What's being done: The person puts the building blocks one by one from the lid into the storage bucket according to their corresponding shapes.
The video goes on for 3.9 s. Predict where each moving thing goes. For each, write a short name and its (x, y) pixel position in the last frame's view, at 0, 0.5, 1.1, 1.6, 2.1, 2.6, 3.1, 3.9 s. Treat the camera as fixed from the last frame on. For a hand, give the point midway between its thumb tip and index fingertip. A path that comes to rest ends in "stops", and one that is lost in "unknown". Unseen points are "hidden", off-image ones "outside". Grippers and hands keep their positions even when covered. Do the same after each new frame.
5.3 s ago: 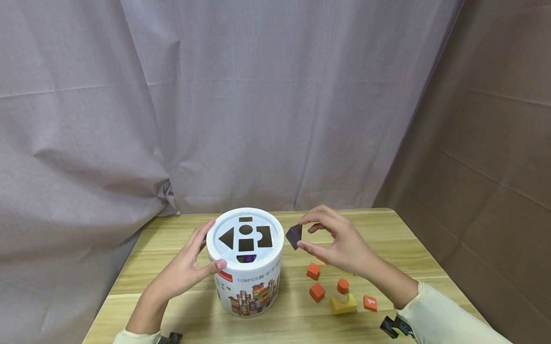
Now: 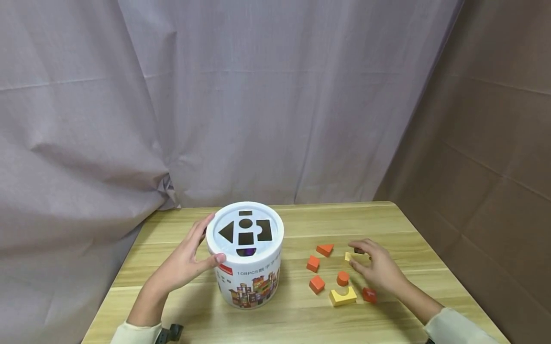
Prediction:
yellow cube block: (349, 257) (349, 257) (349, 258) (349, 259) (349, 252) (336, 241) (316, 232) (295, 226)
right hand: (356, 252) (361, 257) (359, 262) (360, 260) (360, 250) (348, 241) (328, 232) (310, 225)

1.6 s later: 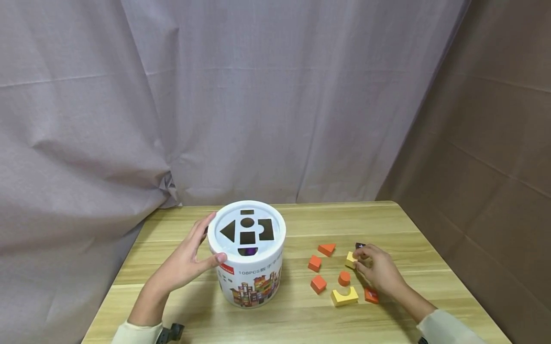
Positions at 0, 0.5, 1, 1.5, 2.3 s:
yellow cube block: (351, 259) (351, 252) (338, 241) (318, 232) (297, 226)
right hand: (362, 260) (362, 250) (350, 241) (331, 232) (312, 224)

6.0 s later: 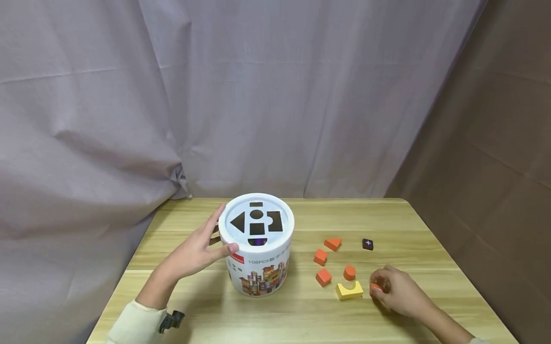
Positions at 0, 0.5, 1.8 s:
orange square block with white symbol: (375, 289) (375, 287) (332, 237)
right hand: (377, 287) (375, 287) (343, 235)

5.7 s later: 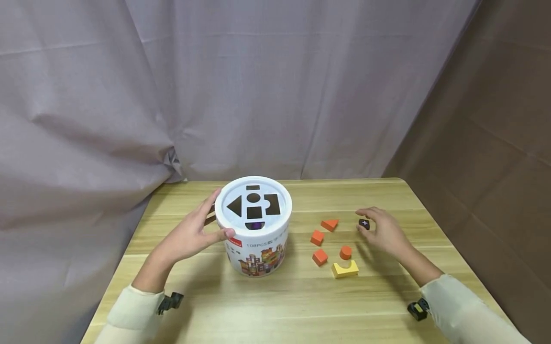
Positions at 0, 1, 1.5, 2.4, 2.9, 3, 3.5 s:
dark purple block with plus sign: (364, 225) (365, 230) (362, 227) (323, 215) (302, 213) (299, 213) (282, 211)
right hand: (365, 219) (372, 232) (368, 225) (333, 215) (313, 213) (310, 212) (293, 210)

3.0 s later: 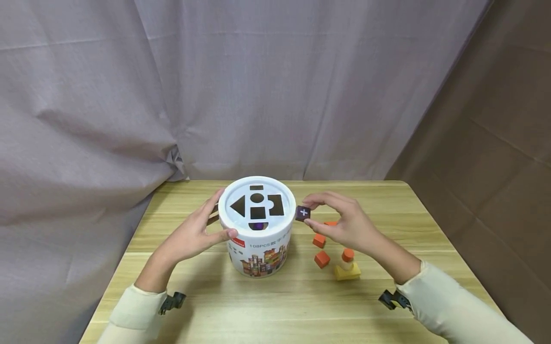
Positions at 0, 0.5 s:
dark purple block with plus sign: (303, 214) (286, 212)
right hand: (314, 213) (297, 211)

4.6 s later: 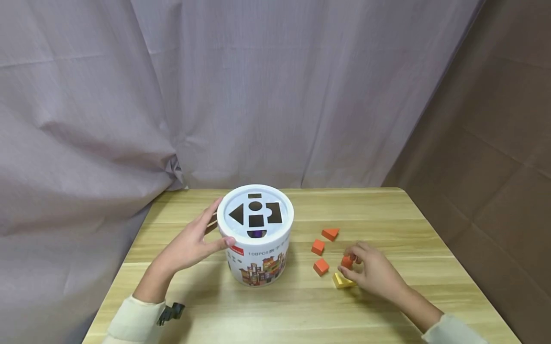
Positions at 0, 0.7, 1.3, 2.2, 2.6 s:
yellow arch block: (343, 281) (346, 279) (351, 268) (326, 230) (309, 218)
right hand: (350, 264) (351, 273) (354, 263) (333, 231) (319, 219)

